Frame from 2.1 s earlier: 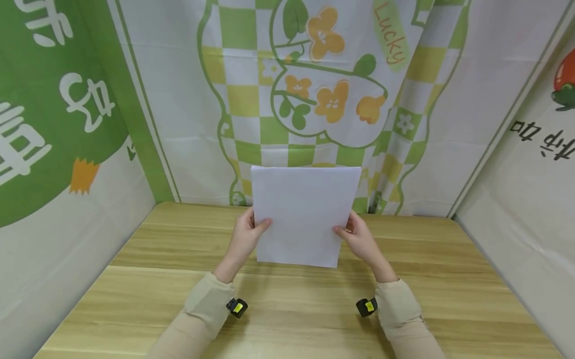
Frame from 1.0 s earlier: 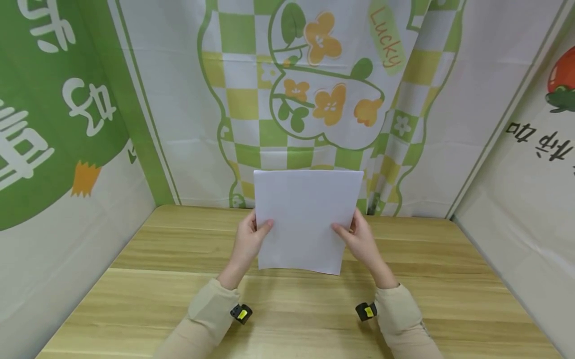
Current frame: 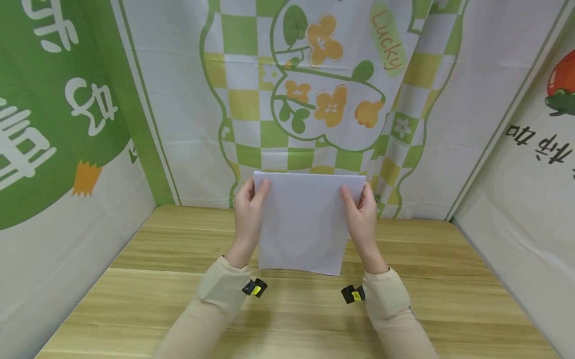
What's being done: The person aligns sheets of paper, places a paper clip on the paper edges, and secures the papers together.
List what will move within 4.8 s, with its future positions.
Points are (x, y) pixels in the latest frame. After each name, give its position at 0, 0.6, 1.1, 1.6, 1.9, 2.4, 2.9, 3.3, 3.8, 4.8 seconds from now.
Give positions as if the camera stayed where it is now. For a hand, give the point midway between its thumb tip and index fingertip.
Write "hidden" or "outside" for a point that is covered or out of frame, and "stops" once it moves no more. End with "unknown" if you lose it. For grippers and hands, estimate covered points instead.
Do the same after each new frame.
left hand: (262, 181) (257, 180) (258, 179) (257, 180) (257, 181) (257, 177) (259, 177) (256, 178) (253, 178) (249, 185)
right hand: (336, 185) (337, 178) (339, 176) (338, 177) (338, 177) (338, 175) (336, 176) (342, 179) (347, 182) (349, 186)

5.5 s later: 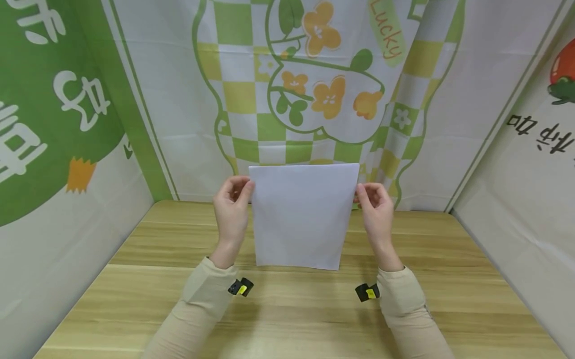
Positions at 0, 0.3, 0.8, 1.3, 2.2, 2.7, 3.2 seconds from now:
right hand: (350, 186) (350, 190) (347, 200) (341, 210) (337, 220) stops

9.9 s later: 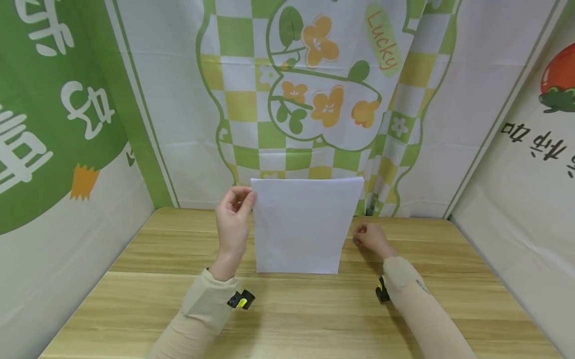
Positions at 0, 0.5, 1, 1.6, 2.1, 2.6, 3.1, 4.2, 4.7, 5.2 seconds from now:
small purple paper clip: (356, 240) (356, 239) (356, 237) (356, 233) (357, 229) (358, 224) (360, 220) (352, 213) (344, 208) (335, 204)
right hand: (346, 233) (347, 232) (347, 228) (348, 224) (348, 220) (349, 217) (351, 214) (344, 206) (336, 202) (327, 198)

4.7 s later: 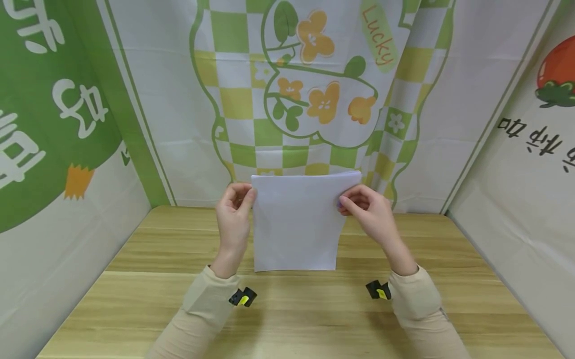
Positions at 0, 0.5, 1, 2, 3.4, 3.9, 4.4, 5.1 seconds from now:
small purple paper clip: (341, 205) (332, 201) (324, 198) (310, 191) (292, 173) (283, 171) (279, 171) (277, 171)
right hand: (333, 200) (324, 196) (317, 192) (302, 183) (285, 166) (276, 165) (272, 166) (270, 166)

